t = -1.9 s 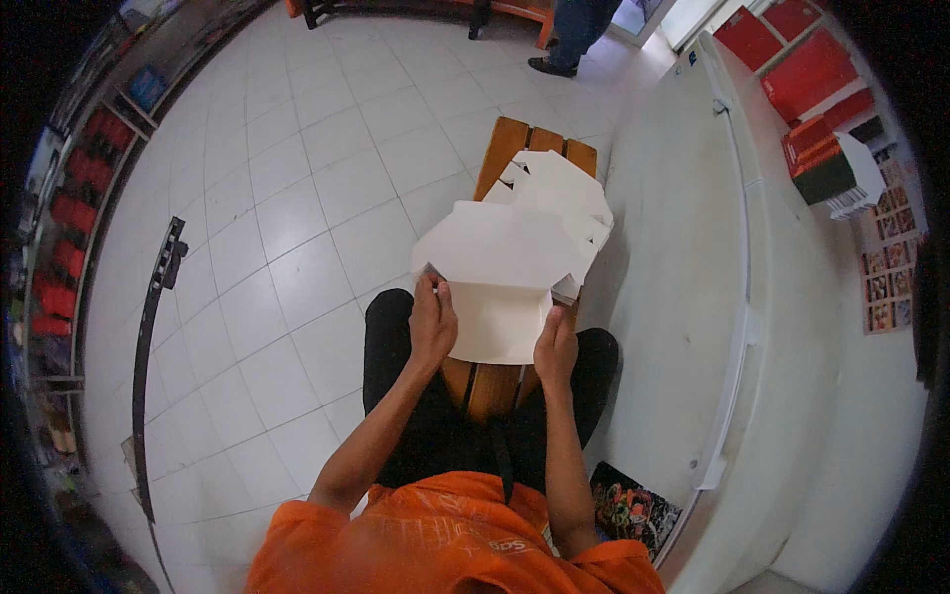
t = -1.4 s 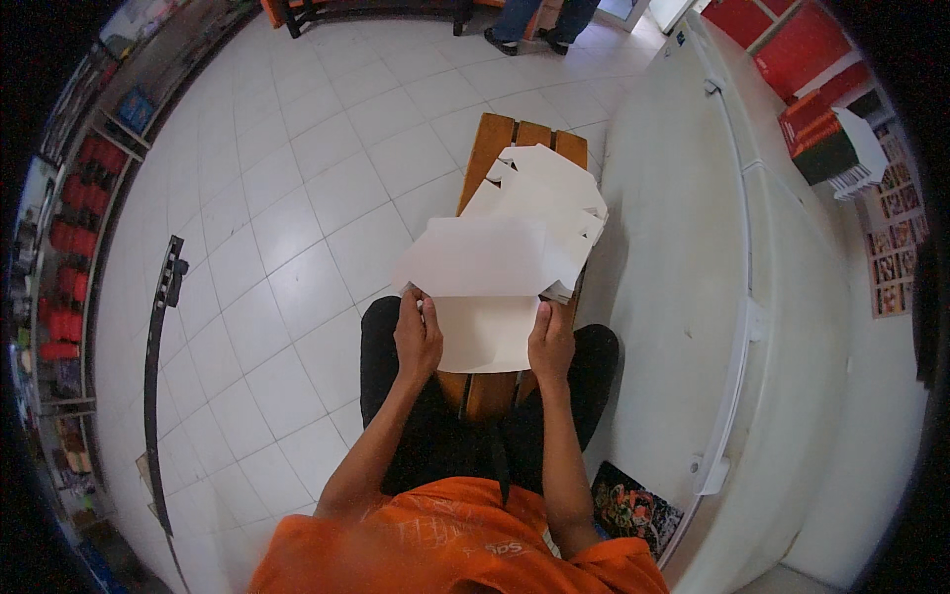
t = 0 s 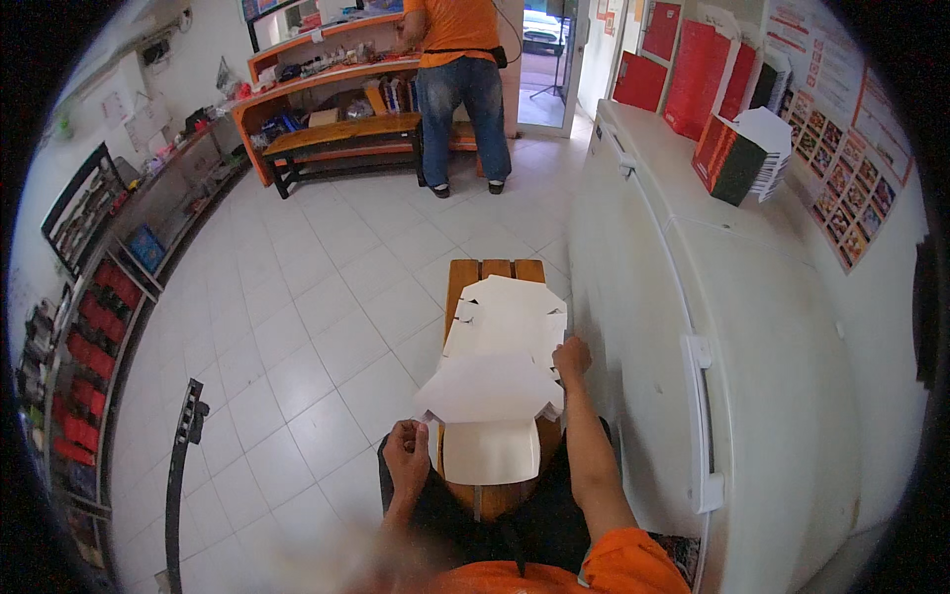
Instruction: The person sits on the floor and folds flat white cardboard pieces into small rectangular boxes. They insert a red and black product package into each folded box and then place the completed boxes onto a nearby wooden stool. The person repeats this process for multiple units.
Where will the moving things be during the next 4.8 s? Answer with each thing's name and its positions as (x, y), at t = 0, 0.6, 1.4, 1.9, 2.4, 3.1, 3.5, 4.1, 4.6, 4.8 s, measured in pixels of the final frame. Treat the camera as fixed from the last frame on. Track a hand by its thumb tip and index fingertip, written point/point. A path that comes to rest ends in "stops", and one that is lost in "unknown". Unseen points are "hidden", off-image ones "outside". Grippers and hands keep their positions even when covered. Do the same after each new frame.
red and black carton with white inside: (508, 318) (519, 283) (309, 410) (340, 400) (300, 411) (365, 488) (376, 533) (333, 472) (373, 508) (379, 516)
left hand: (431, 425)/(429, 428) (424, 403)/(421, 401) (306, 393)/(311, 385) (337, 419)/(356, 398) (290, 421)/(312, 419) (342, 514)/(342, 504) (356, 510)/(341, 486) (305, 526)/(302, 503) (365, 540)/(364, 536) (374, 527)/(375, 519)
right hand: (571, 343)/(579, 344) (546, 270)/(553, 277) (384, 453)/(372, 410) (381, 444)/(368, 412) (336, 453)/(331, 429) (358, 487)/(350, 469) (382, 524)/(366, 505) (401, 444)/(394, 439) (372, 474)/(369, 468) (363, 493)/(363, 482)

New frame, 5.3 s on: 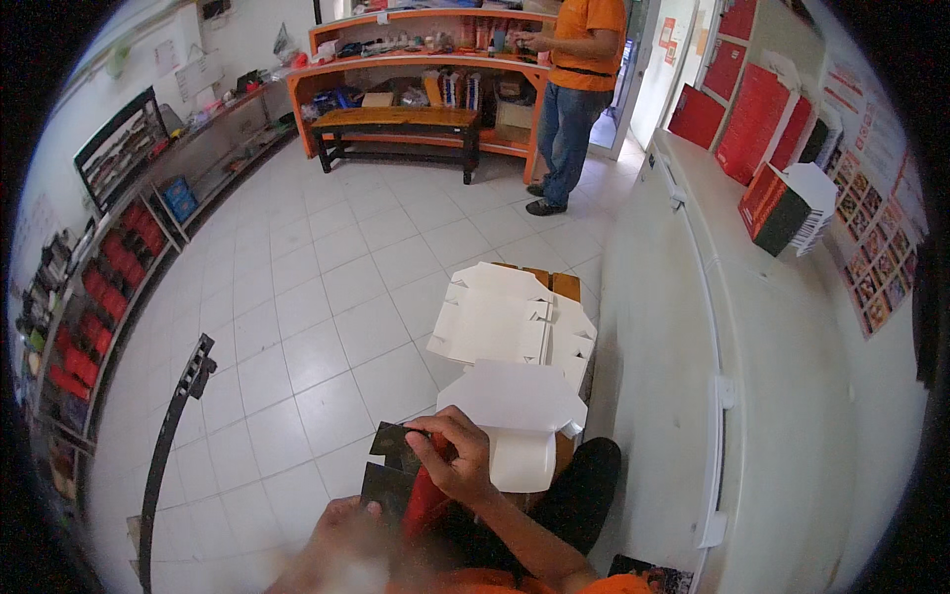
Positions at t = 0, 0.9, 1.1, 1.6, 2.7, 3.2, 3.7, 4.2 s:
red and black carton with white inside: (404, 487) (418, 508) (428, 525) (444, 532) (359, 411) (376, 403) (379, 381) (481, 484)
left hand: (377, 507)/(387, 514) (420, 522)/(424, 516) (417, 538)/(421, 534) (425, 539)/(427, 544) (366, 454)/(371, 445) (385, 421)/(402, 414) (404, 416)/(423, 421) (321, 438)/(350, 398)
right hand: (409, 437)/(409, 425) (406, 486)/(399, 482) (426, 523)/(412, 503) (442, 546)/(430, 520) (420, 495)/(408, 481) (431, 466)/(426, 427) (436, 430)/(432, 414) (489, 465)/(496, 429)

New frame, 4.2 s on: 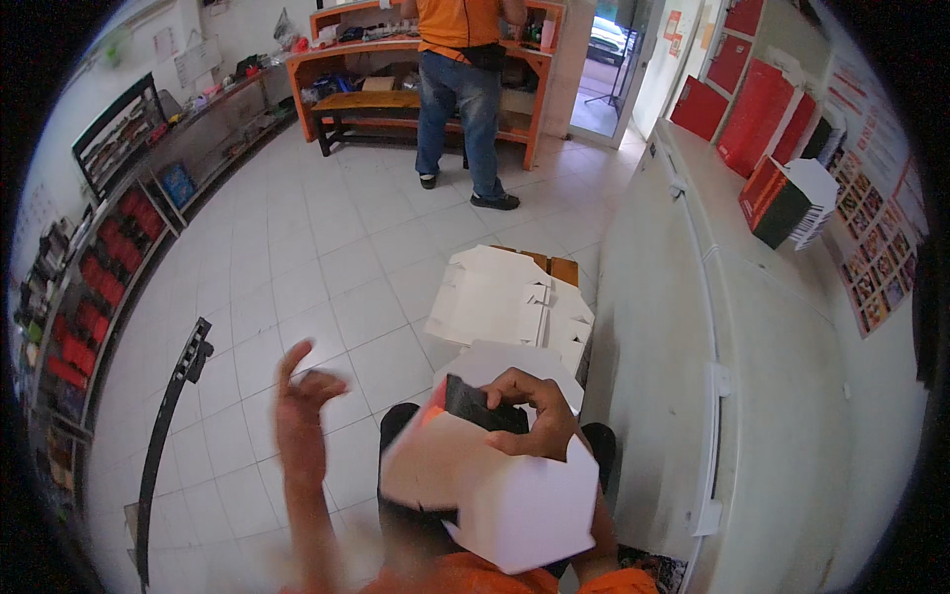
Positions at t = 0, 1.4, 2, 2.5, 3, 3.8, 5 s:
red and black carton with white inside: (478, 463) (492, 410) (503, 418) (516, 406) (514, 404) (519, 401) (487, 398)
left hand: (316, 415)/(347, 375) (444, 469)/(458, 437) (472, 487)/(476, 476) (488, 483)/(485, 471) (479, 493)/(484, 471) (483, 482)/(474, 440) (437, 413)/(436, 407)
right hand: (487, 444)/(494, 407) (527, 415)/(535, 405) (548, 431)/(560, 412) (572, 423)/(584, 401) (493, 490)/(500, 463) (482, 454)/(492, 443) (531, 400)/(534, 406)

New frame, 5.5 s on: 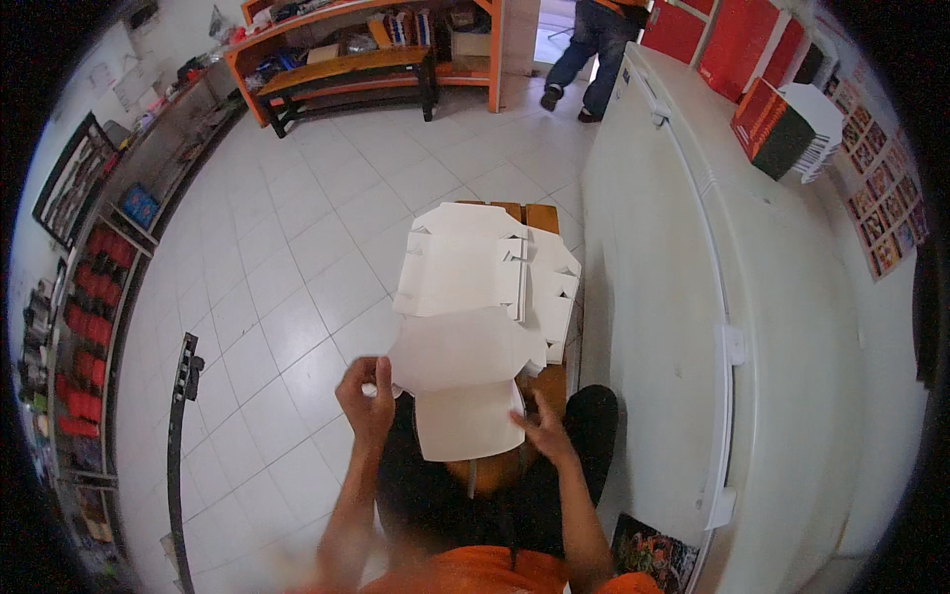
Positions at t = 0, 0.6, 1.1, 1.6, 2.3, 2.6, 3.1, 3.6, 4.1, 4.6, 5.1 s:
red and black carton with white inside: (466, 383) (508, 396) (511, 397) (495, 416) stops
red and black carton with white inside: (460, 260) (454, 263) (472, 258) (434, 195) (280, 405) (305, 387) (294, 399) (362, 473) (323, 468) (359, 472) (395, 492)
left hand: (387, 358)/(385, 364) (519, 300)/(486, 283) (501, 285)/(497, 284) (424, 205)/(424, 197) (275, 409)/(277, 400) (295, 417)/(313, 401) (293, 440)/(306, 428) (329, 501)/(317, 475) (251, 508)/(254, 463) (338, 533)/(330, 520) (367, 509)/(375, 512)
right hand: (518, 410)/(529, 394) (557, 441)/(561, 424) (554, 443)/(562, 427) (562, 434)/(585, 409) (359, 467)/(330, 442) (355, 448)/(336, 400) (344, 433)/(320, 401) (351, 497)/(344, 472) (362, 460)/(363, 427) (343, 463)/(335, 438) (382, 506)/(369, 481)

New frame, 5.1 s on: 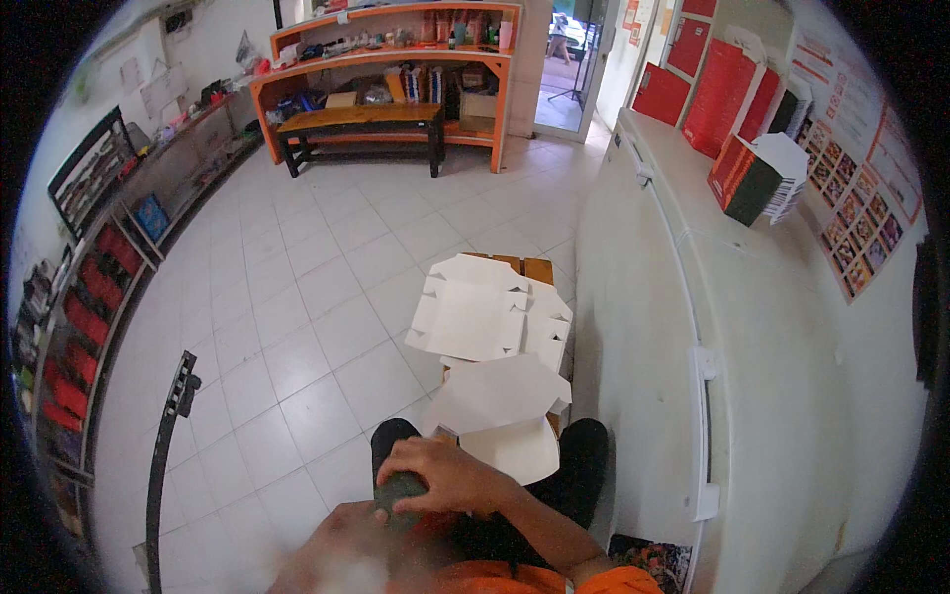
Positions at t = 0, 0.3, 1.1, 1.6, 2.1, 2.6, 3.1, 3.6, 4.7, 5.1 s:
red and black carton with white inside: (405, 497) (396, 490) (380, 436) (381, 420) (376, 400) (447, 455) (458, 440) (467, 423) (488, 421) (478, 436)
left hand: (380, 510)/(384, 516) (376, 518)/(380, 514) (370, 458)/(395, 460) (391, 459)/(416, 460) (359, 448)/(398, 443) (295, 446)/(335, 455) (438, 485)/(388, 412) (462, 543)/(468, 488) (469, 508)/(467, 497) (483, 514)/(472, 501)
right hand: (398, 500)/(388, 477) (380, 508)/(370, 494) (408, 488)/(402, 460) (419, 479)/(429, 458) (413, 465)/(430, 451) (451, 463)/(478, 440) (559, 415)/(518, 409) (556, 421)/(552, 403) (542, 439)/(552, 422) (532, 441)/(538, 425)

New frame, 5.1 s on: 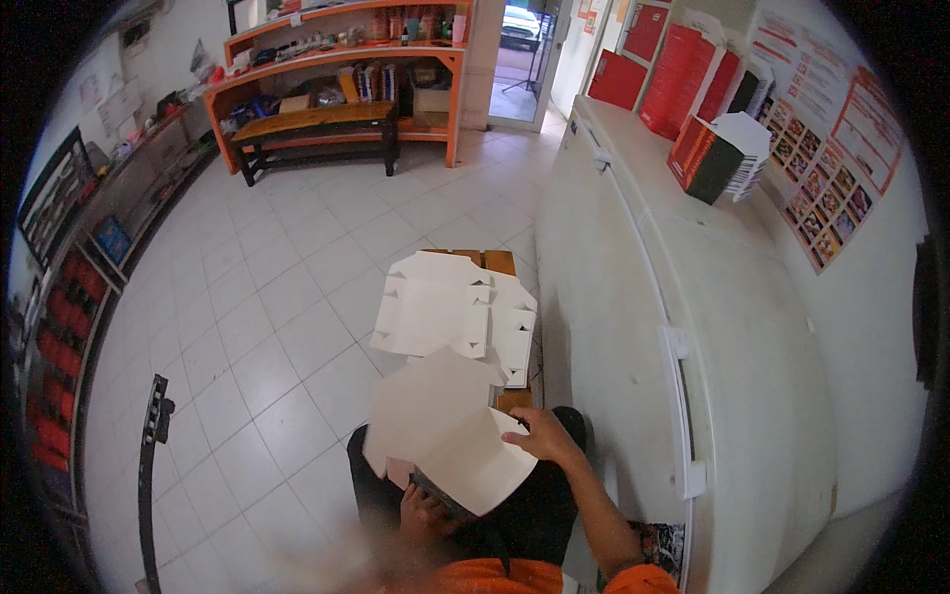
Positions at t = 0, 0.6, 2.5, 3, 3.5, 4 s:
red and black carton with white inside: (453, 434) (462, 426) (454, 405) (453, 408) (464, 409) (467, 420)
left hand: (468, 513)/(455, 500) (469, 515)/(451, 502) (408, 412)/(406, 408) (403, 413)/(402, 415) (406, 409)/(415, 413) (417, 357)/(428, 345)
right hand: (508, 434)/(513, 418) (521, 429)/(515, 398) (499, 420)/(508, 422) (499, 400)/(507, 398) (508, 429)/(518, 418) (516, 435)/(524, 422)

